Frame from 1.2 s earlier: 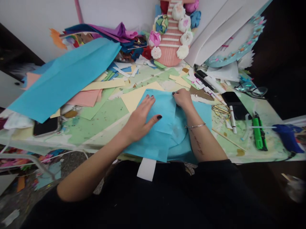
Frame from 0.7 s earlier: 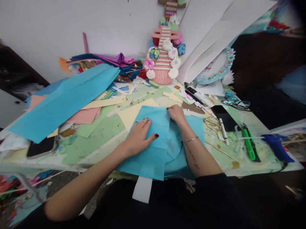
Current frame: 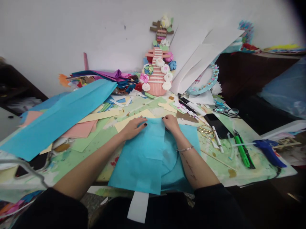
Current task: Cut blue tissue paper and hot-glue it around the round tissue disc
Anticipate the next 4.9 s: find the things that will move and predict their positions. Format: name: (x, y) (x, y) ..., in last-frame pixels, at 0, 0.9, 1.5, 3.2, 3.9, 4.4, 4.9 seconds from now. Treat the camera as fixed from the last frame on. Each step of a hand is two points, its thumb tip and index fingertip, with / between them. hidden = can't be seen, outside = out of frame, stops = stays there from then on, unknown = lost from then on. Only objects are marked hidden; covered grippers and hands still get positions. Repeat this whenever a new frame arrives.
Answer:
blue tissue sheet wrapped around a round disc: (157, 155) (156, 153) (156, 154) (158, 154) (140, 150) (146, 161) (147, 157)
left hand: (146, 123)/(148, 120) (145, 113)/(143, 113) (145, 110)/(144, 109) (141, 130)/(131, 133) (136, 110)/(132, 113) (157, 138)/(158, 126) (95, 200)/(123, 190)
right hand: (163, 118)/(162, 122) (166, 116)/(164, 119) (165, 116)/(164, 121) (214, 155)/(214, 159) (156, 193)/(159, 189) (157, 221)/(149, 209) (187, 165)/(177, 157)

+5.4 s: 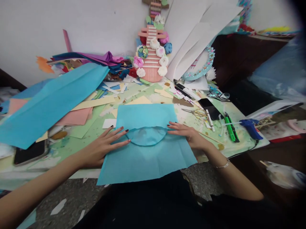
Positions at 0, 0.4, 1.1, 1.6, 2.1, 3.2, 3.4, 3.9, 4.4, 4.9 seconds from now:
blue tissue sheet wrapped around a round disc: (146, 141) (147, 139) (145, 135) (146, 126) (146, 125) (147, 123) (147, 123) (148, 123) (148, 123) (149, 138)
left hand: (118, 153)/(130, 141) (120, 149)/(132, 140) (119, 153)/(127, 148) (117, 136)/(116, 139) (119, 133)/(115, 137) (115, 126)/(114, 131) (116, 127)/(115, 132) (118, 129)/(115, 134) (119, 129)/(116, 132) (119, 134)/(120, 131)
right hand: (176, 142)/(167, 133) (175, 143)/(166, 141) (179, 141)/(172, 133) (178, 129)/(177, 126) (177, 124)/(176, 123) (178, 121)/(183, 128) (178, 120)/(183, 128) (176, 124)/(178, 126) (177, 124)/(177, 126) (231, 132)/(234, 128)

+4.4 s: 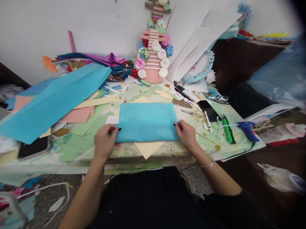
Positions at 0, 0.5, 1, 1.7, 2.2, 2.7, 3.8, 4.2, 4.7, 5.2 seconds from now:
blue tissue sheet wrapped around a round disc: (147, 123) (148, 136) (147, 138) (151, 132) (148, 133) stops
blue hot glue gun: (247, 130) (247, 130) (247, 127) (257, 119) (154, 125) (153, 126) (165, 122) (151, 127) (138, 132) (142, 129)
left hand: (119, 128)/(117, 131) (119, 132)/(120, 130) (146, 134)/(152, 120) (148, 116)/(149, 116) (145, 112)/(146, 112) (137, 120)/(141, 116) (137, 114)/(138, 113) stops
right hand: (176, 125)/(176, 126) (228, 133)/(230, 129) (242, 130)/(256, 130) (241, 126)/(245, 122) (152, 130)/(153, 131) (153, 133)/(156, 136) (165, 127)/(166, 129) (154, 133)/(156, 134) (145, 135)/(145, 138) (147, 134)/(150, 139)

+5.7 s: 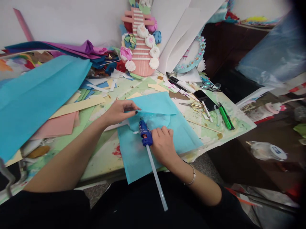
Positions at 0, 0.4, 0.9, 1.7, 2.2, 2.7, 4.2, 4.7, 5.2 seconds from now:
blue hot glue gun: (145, 133) (165, 127) (168, 126) (173, 124) (176, 127) (156, 140) (241, 120) stops
left hand: (138, 114)/(137, 112) (139, 114)/(137, 113) (137, 110)/(136, 110) (137, 108)/(135, 108) (137, 109)/(135, 108) (137, 112)/(136, 110) (138, 113)/(139, 111) (137, 118)/(138, 116) (134, 119)/(136, 117)
right hand: (151, 135)/(153, 139) (167, 130)/(169, 134) (170, 131)/(171, 132) (175, 128)/(175, 131) (176, 132)/(177, 133) (159, 141)/(160, 140) (234, 128)/(241, 124) unknown

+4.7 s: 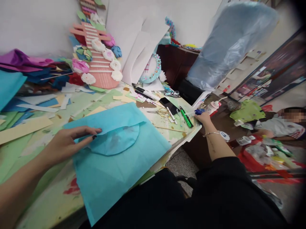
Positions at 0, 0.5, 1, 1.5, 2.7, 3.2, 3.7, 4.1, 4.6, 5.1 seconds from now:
left hand: (97, 137)/(99, 134) (93, 139)/(97, 136) (94, 138)/(96, 136) (94, 145)/(100, 145) (95, 151)/(99, 148) (84, 140)/(85, 143) (112, 163)/(118, 133) (123, 145)/(127, 121) (129, 152)/(135, 129) (123, 150)/(128, 126)

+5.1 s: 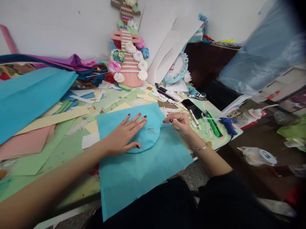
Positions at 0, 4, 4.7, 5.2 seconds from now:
blue tissue sheet wrapped around a round disc: (140, 151) (134, 154) (132, 151) (133, 150)
blue hot glue gun: (228, 125) (183, 171) (131, 178) (139, 178)
left hand: (141, 148)/(149, 124) (123, 207)/(124, 213) (95, 213)/(110, 189) (92, 212)/(109, 189)
right hand: (170, 121)/(166, 124) (186, 168)/(184, 162) (147, 173)/(150, 170) (160, 173)/(165, 172)

